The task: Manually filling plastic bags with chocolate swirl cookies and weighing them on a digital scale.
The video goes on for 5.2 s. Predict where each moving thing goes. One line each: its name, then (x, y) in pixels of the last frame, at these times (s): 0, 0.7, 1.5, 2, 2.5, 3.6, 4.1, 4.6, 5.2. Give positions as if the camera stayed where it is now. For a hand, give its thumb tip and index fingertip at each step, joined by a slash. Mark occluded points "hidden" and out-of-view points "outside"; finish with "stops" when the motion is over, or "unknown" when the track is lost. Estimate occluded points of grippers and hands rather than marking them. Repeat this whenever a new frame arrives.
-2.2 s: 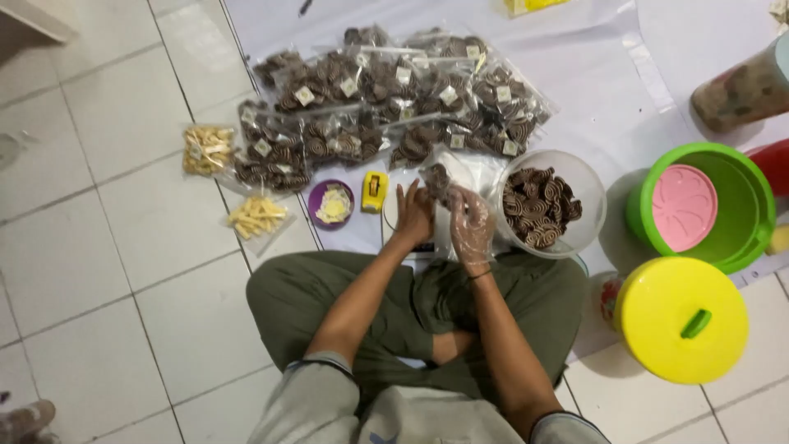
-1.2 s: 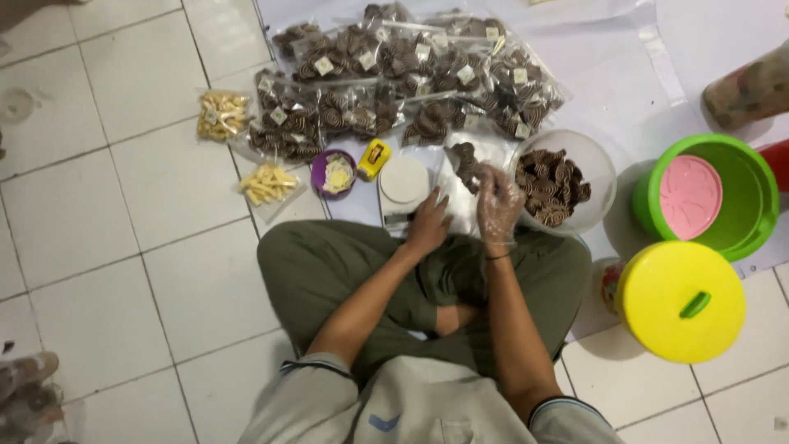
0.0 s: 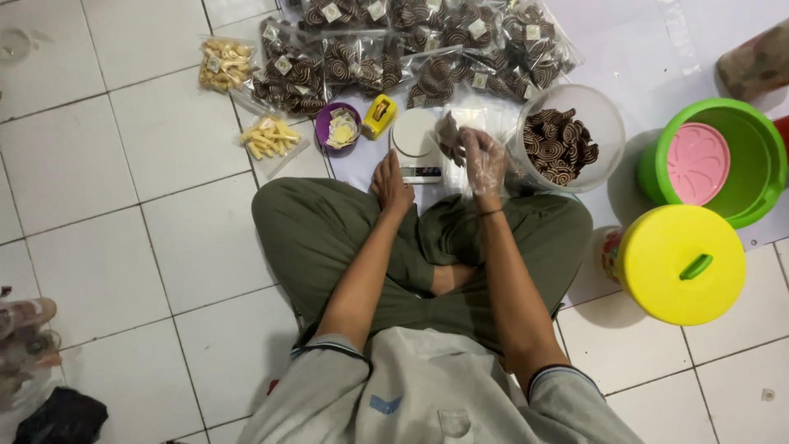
clear plastic bag of swirl cookies: (450, 137) (415, 113) stops
left hand: (407, 186)/(393, 150) (377, 127)/(377, 115) (381, 133)/(377, 128) (381, 135)/(377, 129) (424, 153)/(425, 142) (479, 139)/(483, 120) (423, 126)/(423, 112) (398, 128)/(400, 114) (389, 126)/(390, 112)
right hand: (464, 130)/(463, 129) (454, 131)/(453, 128) (449, 130)/(451, 129) (459, 133)/(478, 112) (560, 121)/(559, 113) (533, 134)/(523, 115) (547, 122)/(547, 116) (485, 104)/(478, 108) (480, 110)/(473, 92)

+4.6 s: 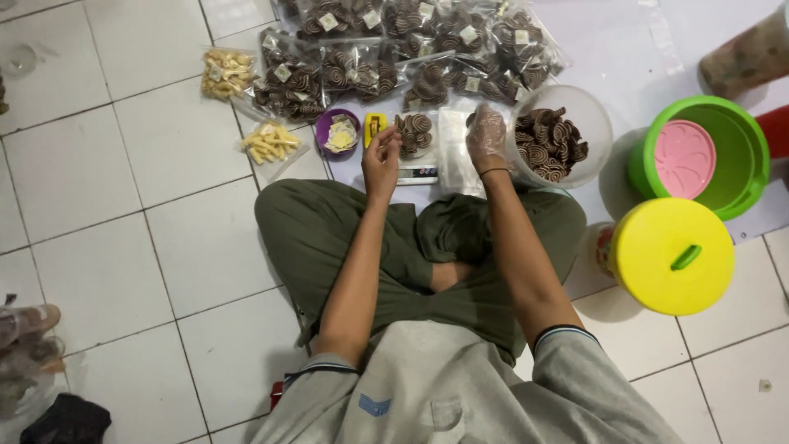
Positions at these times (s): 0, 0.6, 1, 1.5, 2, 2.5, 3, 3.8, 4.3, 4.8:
chocolate swirl cookie: hidden hidden hidden hidden hidden (526, 146) (482, 111) (433, 135) hidden hidden
right hand: (477, 116)/(471, 120) (474, 122)/(467, 105) (521, 149)/(528, 132) (511, 150)/(507, 142) (533, 154)/(524, 142) (517, 158)/(524, 151) (479, 111)/(488, 107) (437, 123)/(437, 133) (482, 120)/(479, 117) (474, 142)/(476, 130)

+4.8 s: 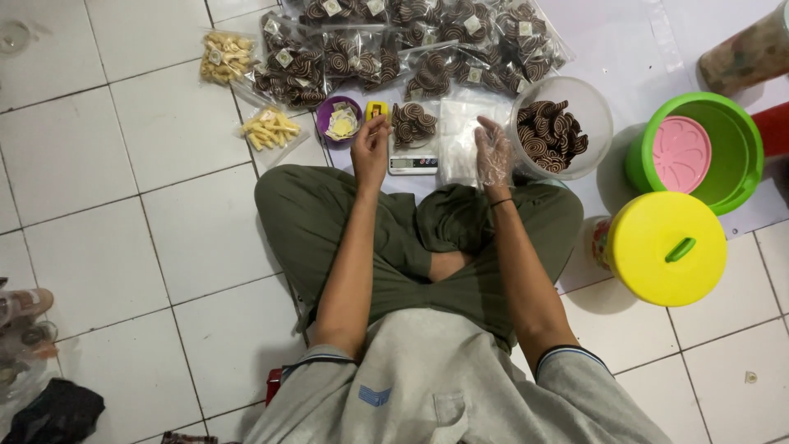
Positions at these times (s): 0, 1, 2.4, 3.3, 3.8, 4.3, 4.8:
clear plastic bag of swirl cookies: (412, 125) (454, 114) (419, 111) (419, 115) (422, 117) (435, 119) (450, 102)
left hand: (384, 129)/(386, 117) (398, 145)/(393, 131) (358, 106)/(357, 99) (346, 112)/(347, 111) (347, 112)/(346, 115) (364, 92)/(361, 89) (433, 79)/(432, 73)
right hand: (476, 128)/(479, 116) (443, 119)/(444, 112) (441, 100)/(438, 101) (435, 98)/(430, 95) (438, 101)/(435, 99) (451, 98)/(442, 98) (478, 66)/(475, 54)

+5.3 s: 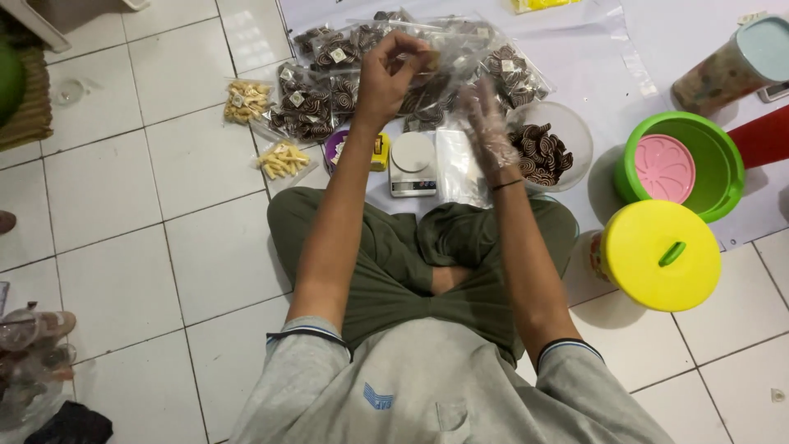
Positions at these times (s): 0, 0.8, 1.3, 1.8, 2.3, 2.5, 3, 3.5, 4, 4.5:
clear plastic bag of swirl cookies: (444, 76) (453, 120) (444, 134) (438, 133) (435, 138) (434, 138) (430, 140) (450, 116) (423, 113) (417, 117)
left hand: (430, 57)/(425, 52) (412, 79)/(407, 79) (428, 116)/(430, 109) (429, 124)/(431, 124) (428, 132)/(423, 123) (427, 131)/(428, 118) (429, 128)/(430, 121) (417, 83)/(416, 78) (409, 84)/(415, 76) (408, 89)/(420, 91)
right hand: (465, 101)/(484, 73) (483, 107)/(461, 97) (457, 81)/(435, 91) (467, 105)/(442, 111) (459, 114)/(437, 118) (456, 112)/(436, 112) (452, 113)/(434, 109) (480, 113)/(462, 97) (460, 123)/(456, 105) (462, 101)/(474, 106)

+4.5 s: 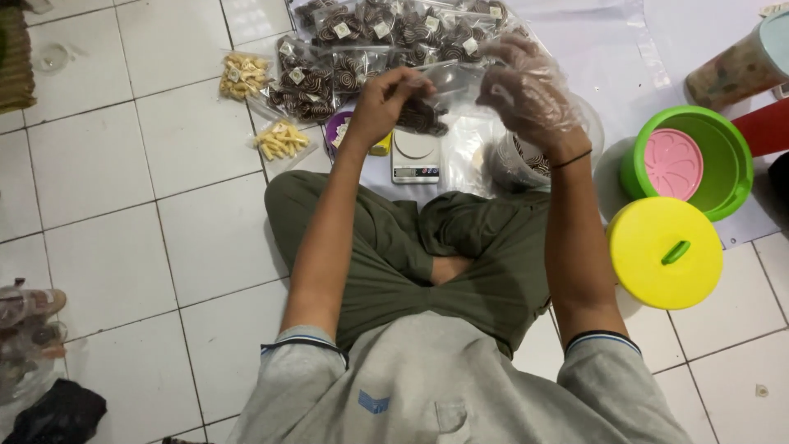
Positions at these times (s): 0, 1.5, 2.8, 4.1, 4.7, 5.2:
clear plastic bag of swirl cookies: (425, 109) (430, 152) (437, 148) (428, 154) (429, 144) (429, 141)
left hand: (417, 80)/(430, 82) (413, 105)/(427, 103) (437, 121)/(440, 107) (427, 122)/(427, 119) (403, 122)/(413, 118) (410, 117)/(413, 103)
right hand: (474, 94)/(486, 99) (469, 107)/(463, 104) (475, 109)/(474, 104) (446, 119)/(443, 120) (457, 116)/(451, 109) (452, 117)/(451, 104)

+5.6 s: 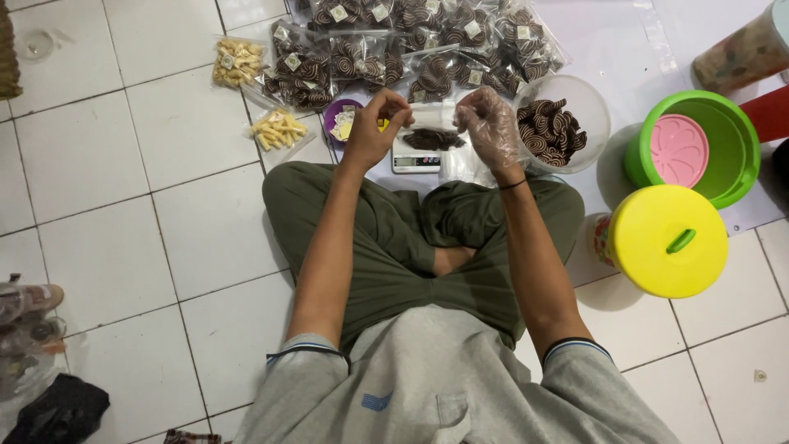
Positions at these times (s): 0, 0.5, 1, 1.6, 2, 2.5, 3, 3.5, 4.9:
clear plastic bag of swirl cookies: (432, 134) (427, 129) (428, 134) (430, 130) (427, 136) (421, 139) (426, 136) (426, 143) (413, 148)
left hand: (410, 111)/(408, 109) (402, 110)/(412, 108) (410, 109)/(409, 102) (406, 113)/(409, 107) (406, 111)/(408, 103) (398, 111)/(402, 110) (413, 114)/(414, 101) (427, 116)/(429, 119) (410, 115)/(403, 122)
right hand: (456, 106)/(452, 104) (466, 106)/(462, 99) (459, 106)/(458, 99) (457, 114)/(454, 101) (461, 107)/(458, 101) (458, 105)/(451, 106) (450, 107)/(455, 94) (440, 119)/(444, 95) (423, 120)/(425, 116)

